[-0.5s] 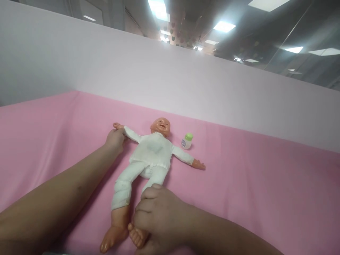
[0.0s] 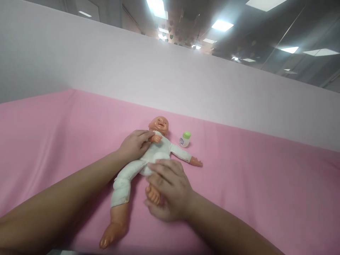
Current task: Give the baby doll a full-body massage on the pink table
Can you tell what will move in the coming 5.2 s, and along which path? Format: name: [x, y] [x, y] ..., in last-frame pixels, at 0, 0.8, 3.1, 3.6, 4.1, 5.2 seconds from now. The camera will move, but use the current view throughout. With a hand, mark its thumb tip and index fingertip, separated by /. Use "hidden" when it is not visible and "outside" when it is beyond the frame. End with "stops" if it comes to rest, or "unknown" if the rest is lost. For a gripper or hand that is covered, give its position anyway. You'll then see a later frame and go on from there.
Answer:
baby doll in white outfit: [152, 154] [151, 153] [147, 162] [150, 161] [168, 159] [160, 150]
left hand: [149, 142]/[154, 134] [124, 130]/[120, 125] unknown
right hand: [148, 201]/[147, 183] outside/[143, 224] [177, 162]/[176, 154] [176, 160]/[176, 157] [177, 157]/[180, 156] unknown

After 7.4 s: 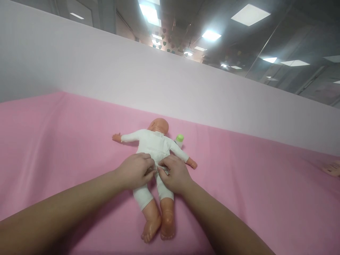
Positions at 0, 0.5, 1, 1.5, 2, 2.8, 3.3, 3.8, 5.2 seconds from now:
baby doll in white outfit: [155, 152] [154, 153] [154, 157] [152, 159] [152, 162] [151, 166] stops
left hand: [154, 171]/[149, 173] [150, 166]/[151, 165] [154, 169]/[150, 172] [151, 165]/[155, 164] [153, 163]/[154, 163] [153, 164]/[154, 163] [154, 164]/[156, 160] [153, 163]/[158, 151] [146, 152]/[134, 162]
right hand: [159, 170]/[159, 170] [162, 166]/[159, 163] [157, 168]/[157, 171] [158, 165]/[156, 159] [160, 164]/[158, 162] [158, 165]/[154, 162] [157, 165]/[154, 158] [157, 165]/[157, 150] [164, 157]/[165, 154]

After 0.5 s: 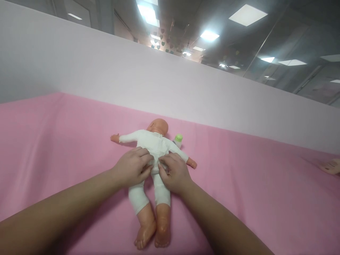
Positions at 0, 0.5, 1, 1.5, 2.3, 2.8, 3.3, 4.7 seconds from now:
baby doll in white outfit: [153, 154] [153, 157] [152, 159] [151, 163] [150, 166] stops
left hand: [149, 166]/[151, 166] [153, 169]/[150, 172] [150, 165]/[154, 165] [152, 164]/[153, 164] [153, 164]/[153, 164] [153, 164]/[155, 160] [153, 164]/[157, 151] [146, 152]/[133, 162]
right hand: [161, 166]/[158, 163] [156, 169]/[156, 171] [157, 166]/[155, 160] [159, 165]/[157, 162] [158, 165]/[154, 162] [156, 165]/[153, 158] [157, 165]/[156, 151] [163, 157]/[164, 154]

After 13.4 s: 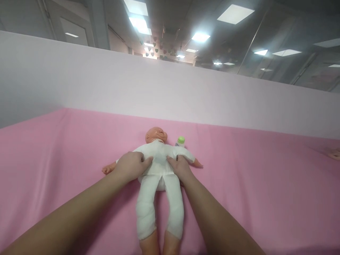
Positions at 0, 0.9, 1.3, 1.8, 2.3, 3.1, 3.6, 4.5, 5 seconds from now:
left hand: [153, 158]/[142, 168] [149, 125]/[146, 129] [156, 133]/[151, 131] [153, 134]/[151, 132] stops
right hand: [167, 157]/[172, 159] [168, 130]/[170, 131] [162, 134]/[164, 131] [162, 134]/[163, 132] unknown

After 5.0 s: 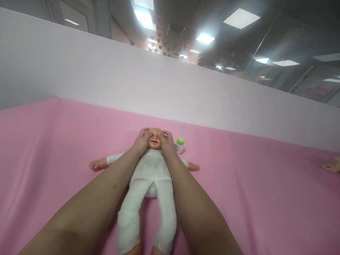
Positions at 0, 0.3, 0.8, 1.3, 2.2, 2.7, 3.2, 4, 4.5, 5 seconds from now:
left hand: [152, 133]/[150, 129] [149, 133]/[149, 129] [154, 134]/[149, 129] [150, 133]/[149, 129] [153, 133]/[149, 129] [151, 134]/[148, 129] [154, 134]/[150, 130] [156, 141]/[149, 132] [154, 146]/[151, 137] [150, 140]/[147, 135]
right hand: [159, 134]/[162, 131] [162, 135]/[162, 131] [157, 135]/[162, 131] [162, 134]/[163, 132] [161, 133]/[162, 132] [160, 136]/[162, 131] [158, 134]/[163, 133] [152, 149]/[164, 132] [152, 148]/[161, 137] [159, 142]/[161, 136]

